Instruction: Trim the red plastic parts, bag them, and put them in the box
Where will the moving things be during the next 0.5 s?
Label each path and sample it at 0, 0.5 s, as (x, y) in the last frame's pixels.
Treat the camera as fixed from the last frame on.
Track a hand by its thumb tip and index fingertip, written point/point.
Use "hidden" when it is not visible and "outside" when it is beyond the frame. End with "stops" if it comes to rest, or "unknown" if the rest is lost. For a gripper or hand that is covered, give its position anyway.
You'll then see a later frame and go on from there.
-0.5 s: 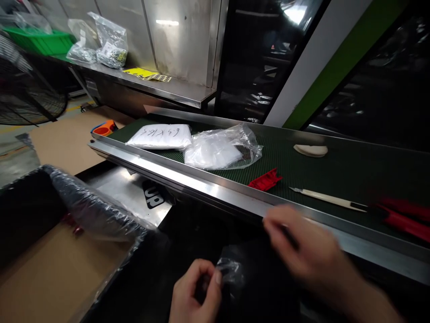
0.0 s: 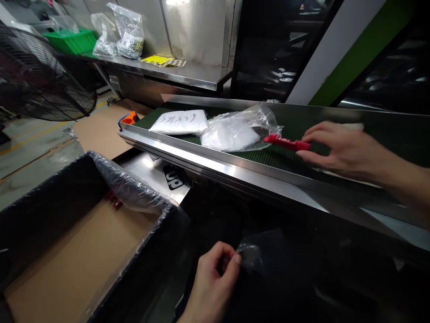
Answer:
red plastic part: (288, 143) (273, 253)
small clear plastic bag: (255, 254) (243, 238)
left hand: (240, 251)/(236, 266) (236, 228)/(235, 240)
right hand: (304, 152)/(300, 142) (293, 281)/(277, 259)

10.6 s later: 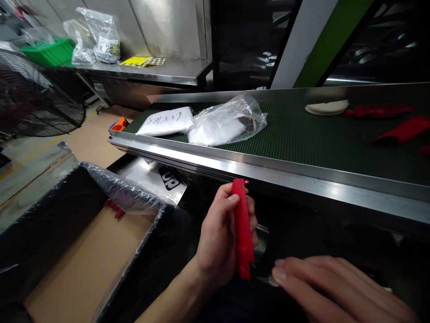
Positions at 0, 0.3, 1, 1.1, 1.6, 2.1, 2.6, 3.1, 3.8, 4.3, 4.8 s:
red plastic part: (242, 229) (245, 250) (252, 261) (258, 262) (253, 260) (261, 265) (253, 267) (257, 271) (256, 277) (259, 285) (260, 286)
white-handled trimming knife: hidden hidden (304, 228) (309, 219) (306, 235) (316, 227) (306, 240) (313, 236) (310, 236) (349, 285) (364, 272)
left hand: (238, 195)/(244, 194) (264, 227)/(251, 221) (284, 262)/(262, 251) (286, 269)/(263, 254) (275, 257)/(264, 246) (285, 274)/(262, 255) (266, 263)/(269, 256) (274, 275)/(274, 263) (272, 283)/(282, 277) (268, 276)/(287, 279) (270, 272)/(289, 279)

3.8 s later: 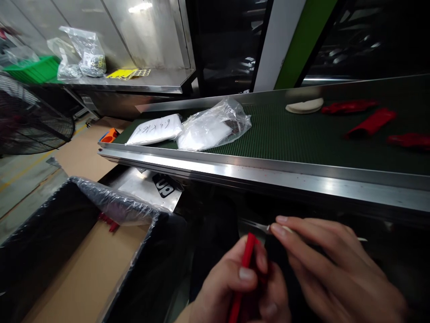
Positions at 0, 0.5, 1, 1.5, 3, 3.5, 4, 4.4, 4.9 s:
red plastic part: (242, 276) (245, 284) (247, 285) (240, 278) (301, 126) (289, 138) stops
red plastic part: (411, 141) (411, 141) (411, 141) (411, 141) (411, 141) outside (286, 221) (244, 265) (237, 272)
white-handled trimming knife: (290, 231) (320, 274) (335, 259) (285, 234) hidden hidden (350, 230) (274, 220) (259, 229)
left hand: (253, 280)/(263, 273) (251, 274)/(269, 274) (253, 270)/(270, 274) (244, 245)/(258, 290) (311, 130)/(317, 120) outside (307, 185)/(311, 187) (239, 225)/(251, 230) (229, 231)/(242, 237)
right hand: (297, 251)/(275, 234) (276, 254)/(268, 251) (290, 239)/(295, 253) (291, 250)/(266, 237) unknown

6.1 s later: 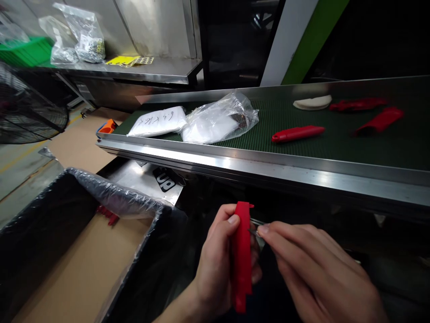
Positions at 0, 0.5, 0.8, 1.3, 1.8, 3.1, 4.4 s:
red plastic part: (242, 257) (234, 235) (231, 229) (233, 227) (254, 259) (261, 266) (280, 278)
white-handled trimming knife: (269, 239) (271, 261) (272, 263) (274, 266) (296, 222) (299, 233) (304, 218)
left hand: (236, 214)/(245, 218) (231, 198)/(238, 201) (227, 192)/(235, 195) (228, 191)/(237, 195) (278, 238)/(260, 236) (276, 254)/(279, 256) (284, 294)/(289, 283)
right hand: (284, 253)/(261, 235) (285, 276)/(254, 262) unknown

